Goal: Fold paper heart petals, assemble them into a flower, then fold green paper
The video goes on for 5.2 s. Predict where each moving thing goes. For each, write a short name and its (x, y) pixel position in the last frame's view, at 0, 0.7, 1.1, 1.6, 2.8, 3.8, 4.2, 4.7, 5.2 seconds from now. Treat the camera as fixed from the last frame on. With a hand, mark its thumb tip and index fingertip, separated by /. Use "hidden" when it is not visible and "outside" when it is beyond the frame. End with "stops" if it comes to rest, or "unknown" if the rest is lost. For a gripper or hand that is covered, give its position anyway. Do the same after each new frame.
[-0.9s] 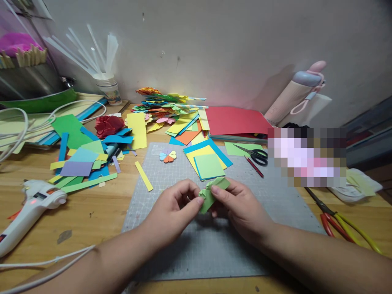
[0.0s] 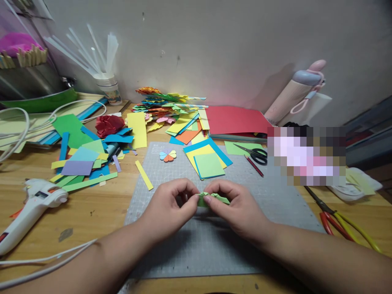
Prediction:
folded light green paper: (208, 199) (205, 201) (206, 205) (206, 198) (198, 202) (196, 217) (199, 208) (199, 223) (201, 230)
left hand: (198, 196)/(198, 201) (199, 189)/(197, 199) (207, 196)/(196, 203) (206, 196)/(199, 196) (203, 193)/(198, 197) (206, 203)/(198, 206) (202, 192)/(194, 199) (200, 206)/(200, 208) (193, 214)/(191, 219)
right hand: (205, 198)/(207, 202) (207, 195)/(210, 200) (206, 199)/(208, 206) (205, 194)/(210, 200) (201, 195)/(207, 205) (203, 203)/(213, 215) (206, 196)/(210, 204) (204, 211)/(212, 217) (204, 217)/(214, 223)

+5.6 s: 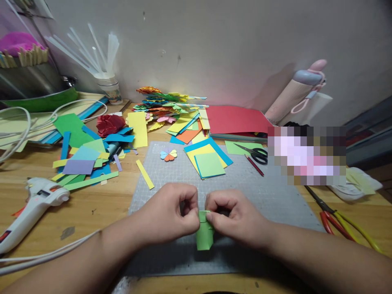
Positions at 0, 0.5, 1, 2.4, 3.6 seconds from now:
folded light green paper: (205, 231) (207, 230) (206, 200) (202, 185) (206, 196)
left hand: (193, 215)/(190, 219) (203, 205)/(198, 211) (204, 192)/(198, 193) stops
right hand: (207, 217)/(218, 223) (207, 212)/(219, 216) (205, 193)/(214, 204) (205, 191)/(203, 199) (206, 193)/(211, 197)

